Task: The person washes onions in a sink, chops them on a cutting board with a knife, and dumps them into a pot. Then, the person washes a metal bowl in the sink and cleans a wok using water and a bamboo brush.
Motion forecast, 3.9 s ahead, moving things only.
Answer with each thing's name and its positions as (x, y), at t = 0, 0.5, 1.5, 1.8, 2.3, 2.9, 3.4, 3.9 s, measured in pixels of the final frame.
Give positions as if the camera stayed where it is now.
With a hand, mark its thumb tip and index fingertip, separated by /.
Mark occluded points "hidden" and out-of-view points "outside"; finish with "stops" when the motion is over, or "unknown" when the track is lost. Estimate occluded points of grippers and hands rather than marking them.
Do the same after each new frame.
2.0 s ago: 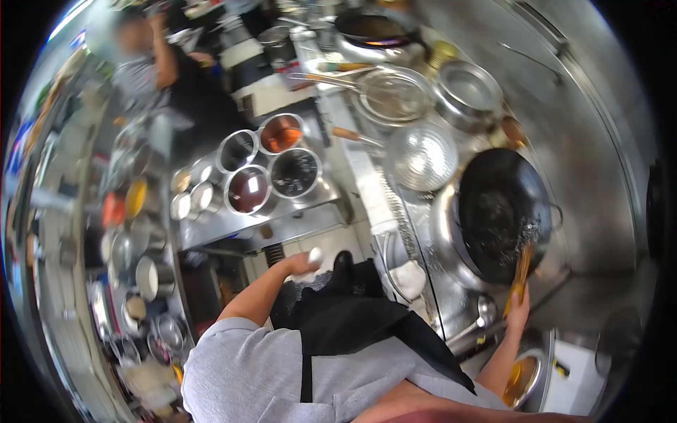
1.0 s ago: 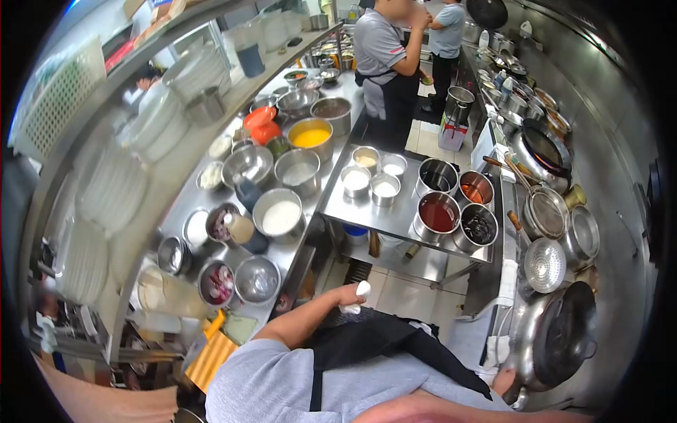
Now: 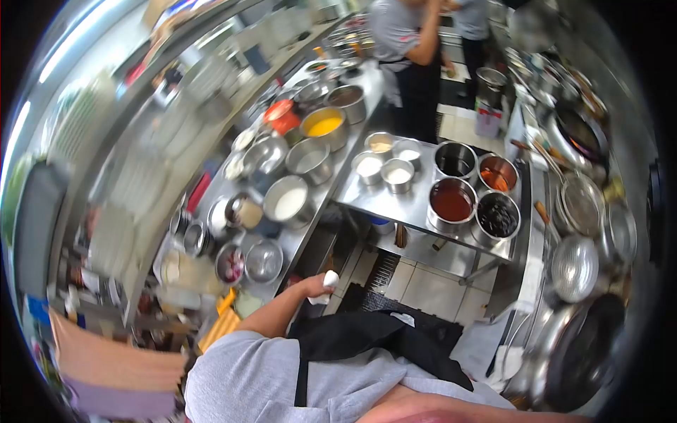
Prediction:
bamboo wok brush: (497, 408) (497, 408) (497, 408) (497, 408) (502, 406) outside (592, 341) (597, 364)
black wok: (587, 352) (587, 352) (587, 352) (587, 352) (587, 352) (601, 349) stops
small white cloth: (327, 284) (303, 324) (366, 301) (451, 324) (580, 322) stops
left hand: (333, 293)/(329, 285) (311, 327)/(306, 323) (369, 307)/(371, 302) (457, 332)/(457, 325) (593, 314)/(582, 320) (590, 327)/(588, 320) stops
right hand: (446, 384)/(453, 375) (452, 295)/(452, 293) (485, 397)/(487, 391) outside (498, 405)/(504, 415) outside (597, 349)/(598, 350) (601, 367)/(598, 373)

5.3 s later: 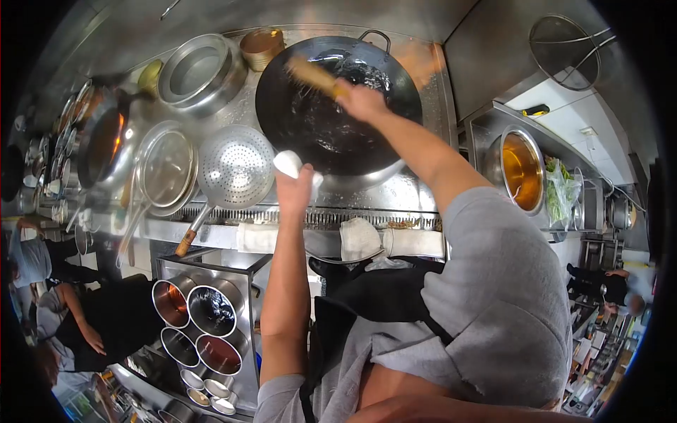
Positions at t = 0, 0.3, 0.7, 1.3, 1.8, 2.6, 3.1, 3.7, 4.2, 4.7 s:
bamboo wok brush: (319, 79) (319, 158) (324, 78) (318, 83) (334, 73) (369, 146) (458, 196) (425, 161) (530, 103) (373, 55)
black wok: (338, 106) (337, 103) (337, 106) (341, 105) (337, 104) (331, 111) (336, 107) (384, 95) (330, 114) (340, 104)
small white cloth: (295, 168) (285, 174) (288, 168) (293, 166) (295, 168) (287, 178) (265, 144) (328, 156) (255, 171) (327, 181)
left hand: (307, 166)/(290, 160) (296, 166)/(281, 162) (301, 166)/(284, 161) (307, 170)/(299, 158) (306, 170)/(302, 164) (301, 182)/(296, 176) (280, 158)/(270, 146) (344, 181)/(319, 140) (266, 175)/(266, 167) (339, 177)/(334, 173)
right hand: (339, 99)/(339, 82) (339, 164)/(330, 144) (334, 95)/(339, 87) (331, 100)/(335, 87) (351, 98)/(353, 85) (400, 164)/(391, 141) (464, 216)/(467, 201) (430, 162)/(423, 162) (527, 132)/(527, 110) (360, 57)/(372, 54)

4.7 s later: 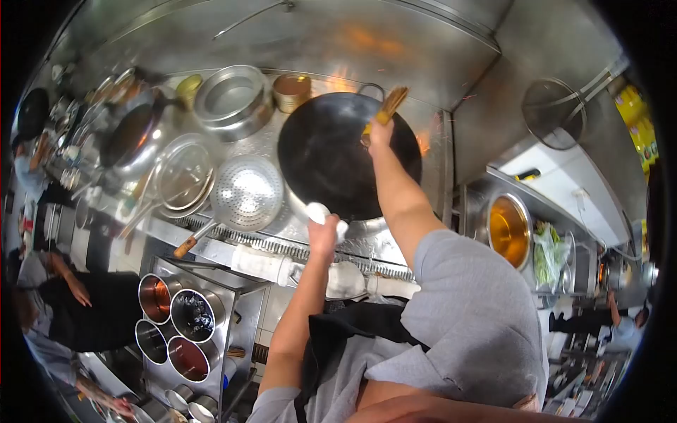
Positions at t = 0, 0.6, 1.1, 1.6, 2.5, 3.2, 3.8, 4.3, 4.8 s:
bamboo wok brush: (384, 115) (433, 82) (402, 141) (302, 166) (376, 102) (327, 136) (323, 157) (375, 123) (488, 142)
small white cloth: (325, 218) (326, 219) (324, 221) (327, 216) (319, 214) (318, 214) (318, 217) (320, 217) (268, 262)
left hand: (335, 216)/(332, 212) (337, 216)/(335, 217) (323, 211)/(325, 213) (334, 212)/(327, 212) (326, 209)/(324, 210) (325, 209)/(323, 208) (327, 213)/(326, 212) (327, 211)/(328, 211) (271, 268)/(260, 251)
right hand: (372, 116)/(384, 114) (437, 93)/(446, 86) (417, 157)/(424, 145) (335, 180)/(334, 165) (389, 119)/(401, 115) (338, 151)/(348, 140) (334, 176)/(337, 166) (377, 140)/(386, 141) (474, 149)/(489, 136)

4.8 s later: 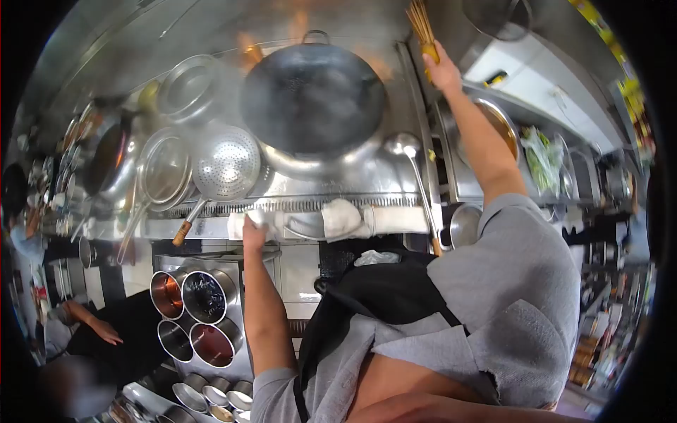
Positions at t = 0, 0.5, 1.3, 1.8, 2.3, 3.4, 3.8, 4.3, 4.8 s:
bamboo wok brush: (425, 34) (395, 196) stops
long steel ladle: (420, 187) (419, 180) (424, 170) (182, 54) (191, 51) (287, 32) (254, 63) (276, 70) (286, 75)
swivel faucet spout: (180, 15) (180, 15) (168, 15) (160, 16) (181, 6) (190, 19) stops
left hand: (264, 224)/(250, 211) (267, 237)/(241, 223) (280, 318)/(270, 307) (287, 328)/(283, 323) (295, 342)/(293, 340) unknown
right hand: (424, 54)/(437, 42) (415, 205)/(422, 194) (419, 243)/(424, 236) (197, 112)/(197, 85) (212, 82)/(200, 58) (290, 91)/(304, 54) (275, 119)/(277, 81) (282, 122)/(286, 90) (285, 118)/(293, 90)

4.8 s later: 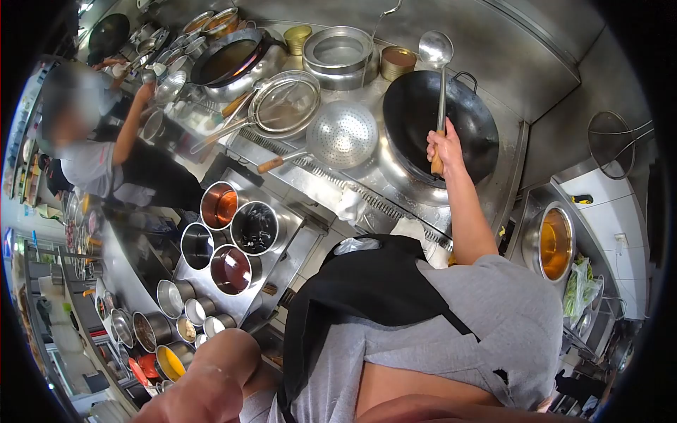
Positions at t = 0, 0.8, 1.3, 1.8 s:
long steel ladle: (441, 100) (508, 144) (396, 81) (504, 285)
swivel faucet spout: (395, 8) (395, 8) outside (469, 41)
right hand: (429, 134)/(443, 117) (483, 181)/(501, 165) (391, 135)/(407, 104) (477, 331)/(496, 312)

